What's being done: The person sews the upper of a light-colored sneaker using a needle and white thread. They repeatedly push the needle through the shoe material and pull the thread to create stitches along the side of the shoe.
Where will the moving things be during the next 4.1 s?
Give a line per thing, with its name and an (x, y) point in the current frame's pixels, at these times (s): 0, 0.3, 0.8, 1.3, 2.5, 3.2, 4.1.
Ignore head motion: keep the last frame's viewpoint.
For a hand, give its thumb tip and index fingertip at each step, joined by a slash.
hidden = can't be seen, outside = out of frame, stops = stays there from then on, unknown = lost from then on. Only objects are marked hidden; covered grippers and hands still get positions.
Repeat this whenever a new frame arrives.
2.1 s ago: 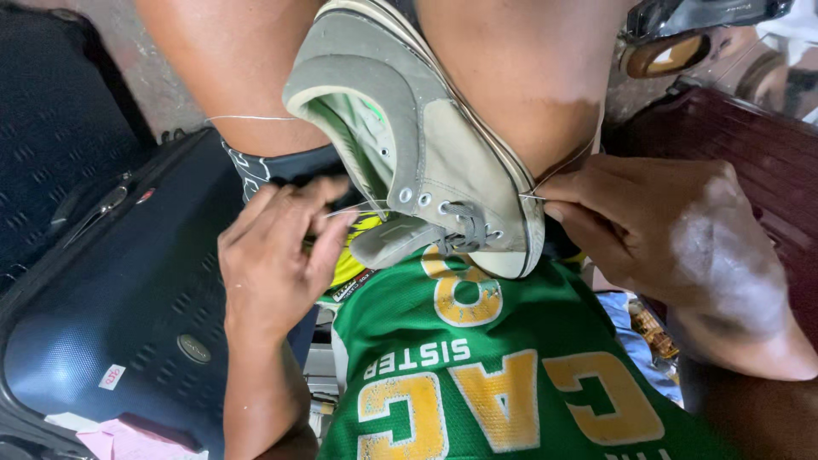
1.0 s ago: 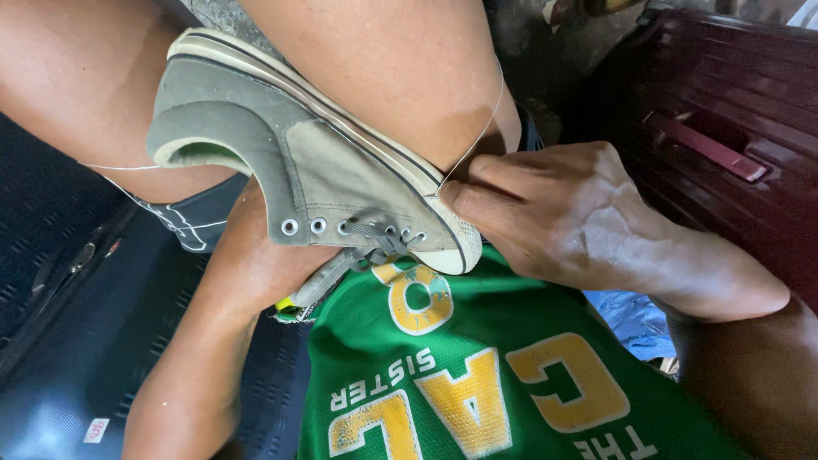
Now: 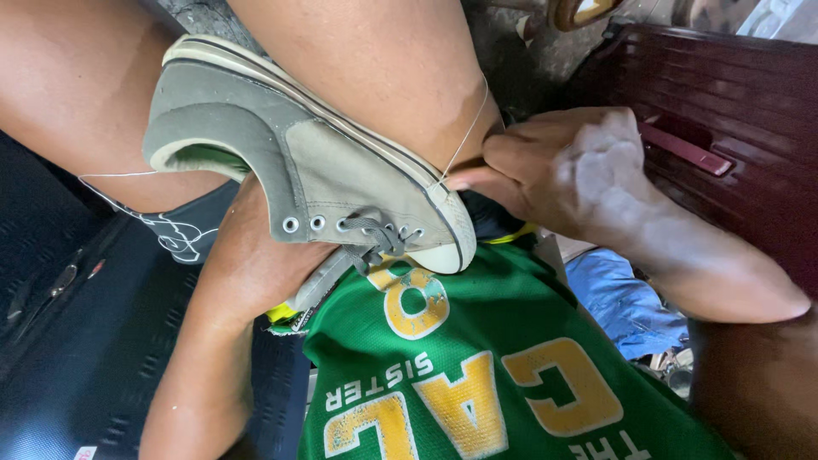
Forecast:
gray canvas sneaker: (313, 156) (303, 163) (297, 159) (280, 150) (302, 144) (312, 157) (328, 160)
sewing awl needle: (450, 184) (494, 170) (475, 187) (456, 197) hidden (499, 191) (490, 182)
white thread: (467, 134) (459, 161) (458, 170) (426, 199) (471, 142) (455, 174) (153, 177)
left hand: (355, 218)/(340, 161) (252, 234)/(240, 201) (449, 211)/(460, 169) (385, 200)/(377, 151) (486, 221)/(432, 71) (312, 231)/(299, 208) (15, 183)/(6, 226)
right hand: (471, 177)/(546, 153) (497, 177)/(575, 172) (477, 197)/(537, 182) (457, 212)/(466, 197) (635, 30)/outside (457, 234)/(447, 150) (437, 216)/(444, 144)

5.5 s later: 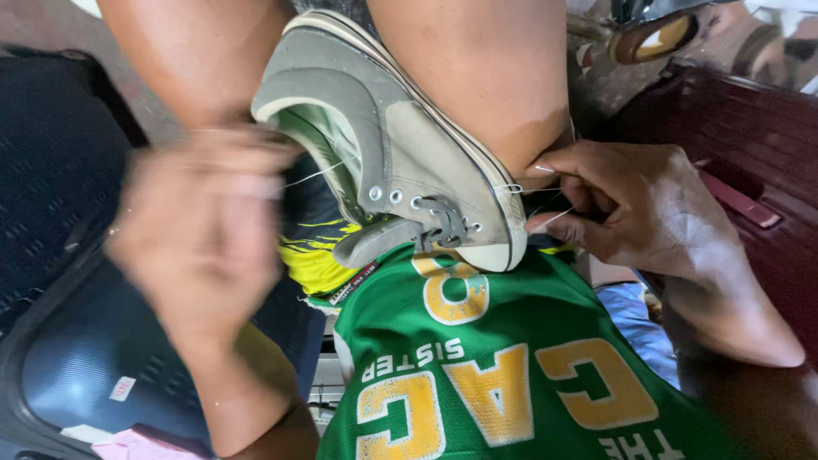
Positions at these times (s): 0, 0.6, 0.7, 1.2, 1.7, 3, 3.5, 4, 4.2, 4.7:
gray canvas sneaker: (394, 147) (394, 147) (394, 147) (394, 147) (394, 147) (387, 147) (392, 150) (382, 148) (374, 156) (368, 157)
sewing awl needle: (570, 195) (599, 193) (612, 177) (633, 142) (635, 158) (526, 163) (506, 113) (486, 188) (481, 210) (461, 209)
white thread: (530, 192) (527, 194) (538, 189) (545, 177) (552, 176) (475, 177) (198, 141) (535, 140) stops
left hand: (249, 185)/(247, 170) (312, 179)/(269, 217) (234, 154)/(208, 221) (225, 170)/(199, 162) (347, 190)/(337, 155) (420, 218)/(409, 181) (420, 221)/(417, 182) (395, 214)/(410, 201) (368, 216)/(385, 202) (364, 225)/(381, 209)
right hand: (535, 229)/(541, 169) (539, 196)/(549, 198) (554, 183)/(565, 182) (579, 155)/(594, 152) (577, 160)/(582, 166) (489, 191)/(507, 215) (470, 150)/(494, 179) (587, 171)/(564, 160) (517, 219)/(496, 202) (503, 227)/(480, 203)

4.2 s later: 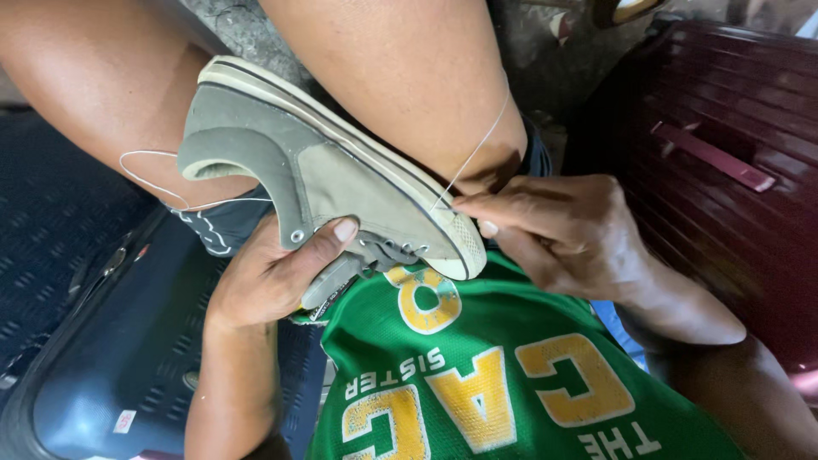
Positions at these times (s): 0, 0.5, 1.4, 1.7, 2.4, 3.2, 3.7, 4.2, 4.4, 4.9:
gray canvas sneaker: (332, 172) (327, 175) (337, 163) (337, 160) (375, 156) (342, 157) (330, 165) stops
sewing awl needle: (455, 208) (435, 210) hidden hidden (491, 174) (459, 184) (437, 191) (443, 188) (446, 187) (528, 138)
white thread: (476, 151) (476, 151) (476, 151) (476, 151) (258, 192) (156, 173) (179, 183) (183, 180) (465, 147) (479, 162)
left hand: (344, 229)/(361, 211) (341, 238)/(358, 219) (381, 225)/(391, 211) (381, 217)/(387, 209) (296, 229)/(265, 202) (353, 209)/(358, 184) (369, 219)/(366, 173) (377, 220)/(374, 171) (379, 219)/(375, 168) (322, 211)/(321, 185)
right hand: (494, 213)/(468, 200) (481, 222)/(451, 202) (487, 224)/(469, 187) (482, 203)/(464, 185) (518, 176)/(512, 159) (484, 190)/(476, 180) (478, 201)/(457, 194) (472, 193)/(460, 180) (454, 203)/(497, 185) (510, 151)/(597, 145)

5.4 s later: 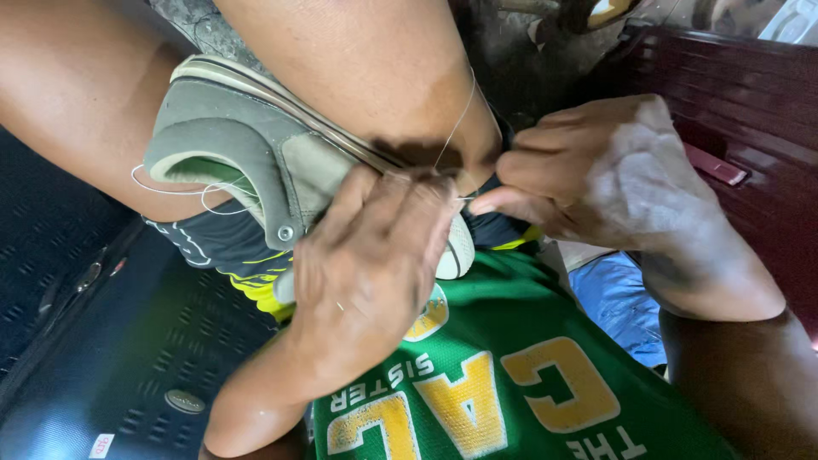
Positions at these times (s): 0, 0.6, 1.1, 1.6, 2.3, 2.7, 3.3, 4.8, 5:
gray canvas sneaker: (304, 166) (299, 165) (303, 156) (305, 149) (324, 164) (326, 162) (377, 143) (328, 164) (327, 165)
sewing awl needle: (473, 194) (538, 184) hidden hidden (515, 193) (490, 191) (546, 148) hidden hidden
white thread: (450, 141) (452, 217) (485, 116) (462, 157) (474, 187) (462, 184) (509, 150) (448, 189) (448, 175)
left hand: (458, 194)/(445, 169) (431, 230)/(436, 138) (460, 240)/(414, 93) (464, 215)/(401, 80) (277, 213)/(275, 179) (224, 185)/(186, 253) (240, 190)/(238, 198) (359, 228)/(342, 196) (355, 226)/(338, 196)
right hand: (478, 204)/(545, 184) (476, 224)/(483, 208) (567, 33)/(575, 16) unknown

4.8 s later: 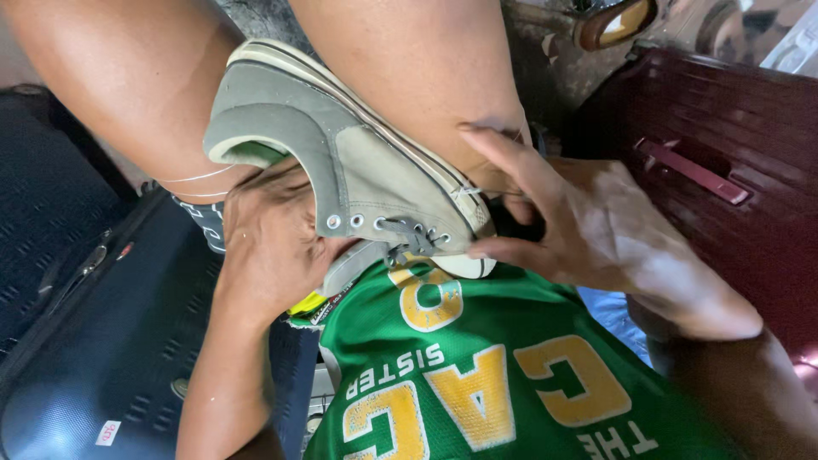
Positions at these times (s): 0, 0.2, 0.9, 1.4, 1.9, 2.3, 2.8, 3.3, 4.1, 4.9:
gray canvas sneaker: (351, 160) (349, 161) (350, 163) (366, 164) (359, 164) (342, 169) (337, 174) (344, 173) (353, 163) (379, 158)
sewing awl needle: hidden hidden (527, 62) (452, 152) (505, 188) (539, 212) (433, 203) (440, 203) hidden (485, 177)
white thread: (467, 192) (469, 178) (480, 195) (202, 186) (472, 154) (484, 135) (484, 135) (484, 135) (484, 135) (314, 228)
left hand: (374, 226)/(359, 193) (372, 224)/(356, 192) (382, 224)/(365, 179) (413, 231)/(393, 190) (356, 221)/(361, 175) (362, 206)/(373, 192) (347, 221)/(361, 199) (360, 221)/(370, 200) (380, 220)/(383, 205) (312, 226)/(293, 223)
right hand: (474, 253)/(478, 133) (475, 252)/(482, 128) (497, 189)/(503, 208) (407, 166)/(447, 183) (496, 132)/(480, 136) (506, 188)/(488, 165) (474, 220)/(448, 196) (502, 241)/(460, 199) (471, 222)/(469, 184) (508, 180)/(508, 167)

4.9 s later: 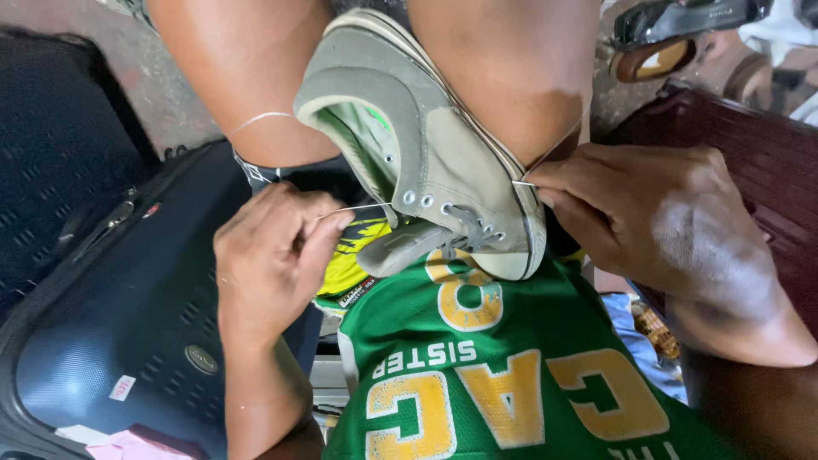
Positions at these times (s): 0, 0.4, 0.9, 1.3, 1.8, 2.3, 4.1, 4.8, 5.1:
gray canvas sneaker: (424, 151) (406, 147) (388, 153) (390, 150) (394, 146) (412, 142) (407, 135) (397, 148) (391, 145)
sewing awl needle: (524, 184) (501, 185) (481, 193) (487, 186) (494, 179) (531, 192) hidden (544, 202) (527, 198)
white thread: (360, 207) (235, 107) (537, 139) (549, 126) (536, 135) (523, 166) (551, 142) (533, 185) (512, 180)
left hand: (345, 210)/(329, 203) (350, 168)/(363, 169) (402, 218)/(397, 144) (402, 210)/(400, 149) (405, 193)/(412, 155) (469, 241)/(456, 204) (516, 226)/(522, 76) (356, 198)/(346, 179) (272, 157)/(232, 213)
right hand: (548, 190)/(548, 177) (520, 200)/(527, 188) (505, 210)/(502, 196) (511, 200)/(499, 175) (514, 181)/(586, 185) (543, 198)/(626, 199) unknown

